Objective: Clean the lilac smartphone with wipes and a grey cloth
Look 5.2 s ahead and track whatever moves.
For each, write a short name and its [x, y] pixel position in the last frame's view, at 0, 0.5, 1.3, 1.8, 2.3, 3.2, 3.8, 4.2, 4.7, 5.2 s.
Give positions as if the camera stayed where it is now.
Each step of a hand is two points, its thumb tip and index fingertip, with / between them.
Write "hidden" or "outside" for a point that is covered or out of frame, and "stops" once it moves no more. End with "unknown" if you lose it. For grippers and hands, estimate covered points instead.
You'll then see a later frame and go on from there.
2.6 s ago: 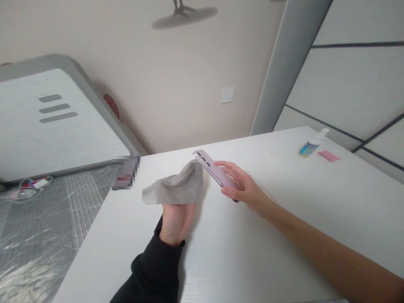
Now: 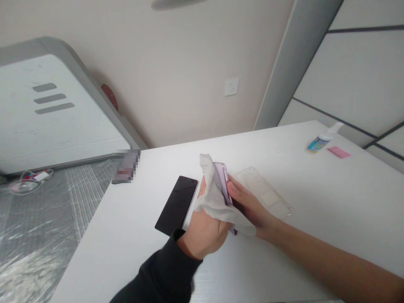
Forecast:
lilac smartphone: [223, 192] [227, 184] [218, 186] [225, 198] [229, 211] [240, 204] [246, 191] [249, 191] [253, 191] [249, 200]
grey cleaning cloth: [215, 198] [215, 194] [205, 196] [215, 197] [222, 202] [234, 207] [256, 217] [236, 204] [257, 222] [243, 209]
left hand: [235, 205]/[253, 188] [233, 205]/[246, 189] [225, 191]/[226, 186] [227, 195]/[224, 189] [231, 197]/[228, 191] [264, 229]/[266, 196] [290, 272]/[269, 191] [260, 228]/[257, 181] [290, 268]/[280, 205] [270, 231]/[272, 184]
right hand: [223, 181]/[209, 173] [222, 179]/[222, 161] [214, 196]/[221, 163] [231, 168]/[215, 170] [238, 181]/[213, 181] [241, 180]/[220, 173] [255, 163]/[227, 160] unknown

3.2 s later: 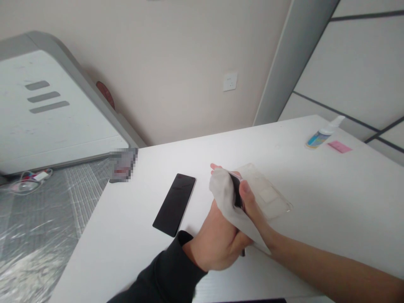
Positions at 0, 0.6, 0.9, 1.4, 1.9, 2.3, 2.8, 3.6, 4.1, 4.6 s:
lilac smartphone: [237, 202] [243, 189] [245, 189] [250, 188] [246, 197] [253, 185] [246, 185] [239, 200] [236, 202] [238, 208]
grey cleaning cloth: [231, 205] [253, 215] [232, 202] [254, 219] [239, 206] [247, 202] [229, 213] [225, 213] [229, 219] [226, 218]
left hand: [261, 226]/[264, 193] [286, 270]/[266, 188] [256, 226]/[254, 178] [286, 265]/[277, 202] [267, 229]/[269, 181] [263, 218]/[262, 178] [243, 201]/[238, 203] [241, 203]/[231, 209] [239, 206]/[230, 206] [240, 200]/[232, 203]
right hand: [237, 178]/[217, 171] [252, 160]/[224, 157] unknown

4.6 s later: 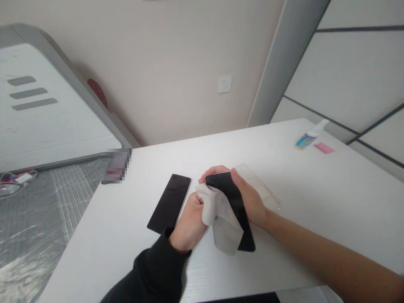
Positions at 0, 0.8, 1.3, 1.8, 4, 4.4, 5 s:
lilac smartphone: [232, 206] [235, 193] [229, 210] [237, 197] hidden [238, 194] [236, 197]
grey cleaning cloth: [221, 217] [230, 224] [221, 216] [227, 225] [230, 206] [240, 225] [223, 209]
left hand: [233, 199]/[227, 202] [246, 218]/[240, 223] [222, 204]/[222, 200] [243, 218]/[233, 223] [253, 228]/[243, 180] [248, 220]/[273, 212] [227, 199]/[232, 203]
right hand: [231, 165]/[207, 179] [242, 150]/[220, 163] [227, 171]/[204, 184] [242, 153]/[222, 164] unknown

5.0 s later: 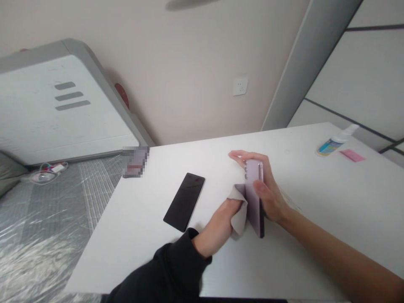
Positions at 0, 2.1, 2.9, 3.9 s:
lilac smartphone: [254, 197] [248, 197] [229, 222] [225, 220]
grey cleaning cloth: [239, 209] [244, 216] [213, 200] [215, 193]
left hand: [243, 199]/[248, 204] [242, 200]/[259, 200] [219, 182]/[224, 169] [217, 186]/[222, 171]
right hand: [253, 181]/[242, 160] [244, 166]/[236, 160] [218, 208]/[210, 181] [206, 236]/[203, 181]

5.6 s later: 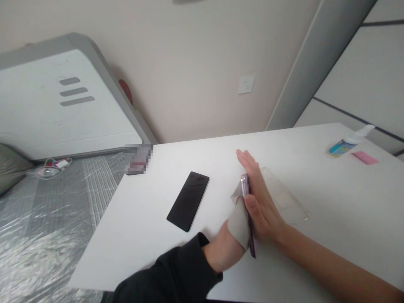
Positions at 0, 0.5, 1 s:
lilac smartphone: [248, 214] [259, 201] [262, 220]
right hand: [248, 195]/[241, 155] [256, 174]/[237, 161] [257, 186]/[240, 169]

